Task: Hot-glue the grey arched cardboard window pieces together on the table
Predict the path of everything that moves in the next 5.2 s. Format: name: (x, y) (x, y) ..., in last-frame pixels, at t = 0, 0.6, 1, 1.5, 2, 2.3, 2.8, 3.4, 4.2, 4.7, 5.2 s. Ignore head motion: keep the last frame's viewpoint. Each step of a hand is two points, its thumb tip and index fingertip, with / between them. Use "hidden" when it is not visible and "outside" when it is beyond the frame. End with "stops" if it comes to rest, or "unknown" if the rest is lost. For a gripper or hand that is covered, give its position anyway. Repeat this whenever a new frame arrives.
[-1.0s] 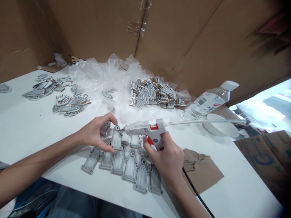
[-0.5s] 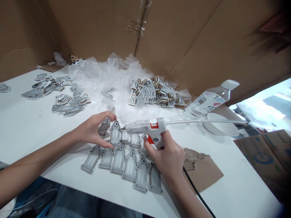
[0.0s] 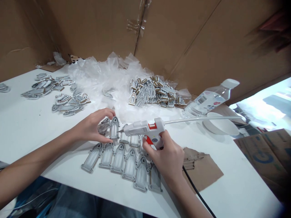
white hot glue gun with red trigger: (146, 129) (143, 131) (143, 131) (143, 130) (143, 131) (143, 130) (146, 130) (150, 127) (163, 122) (161, 123) (160, 123)
grey arched cardboard window piece: (115, 129) (114, 128) (114, 128) (113, 129) (113, 129) (113, 128) (112, 127) (113, 126) (126, 135) (123, 126) (121, 126)
left hand: (112, 139)/(111, 121) (112, 138)/(112, 121) (112, 139)/(110, 121) (112, 140)/(109, 122) (111, 140)/(110, 122) (112, 139)/(110, 122) (111, 138)/(107, 120) (112, 134)/(112, 118) (117, 142)/(127, 127) (120, 136)/(124, 119) (117, 135)/(120, 127)
right hand: (148, 138)/(158, 142) (147, 140)/(155, 143) (148, 140)/(155, 143) (149, 141)/(155, 143) (148, 141)/(152, 141) (146, 140)/(153, 140) (148, 139)/(157, 142) (151, 137)/(160, 139) (162, 132)/(171, 133) (161, 134)/(168, 134) (159, 134)/(170, 139)

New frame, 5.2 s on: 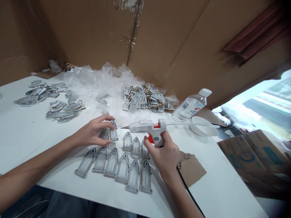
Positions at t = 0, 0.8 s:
left hand: (110, 139)/(113, 131) (111, 143)/(112, 125)

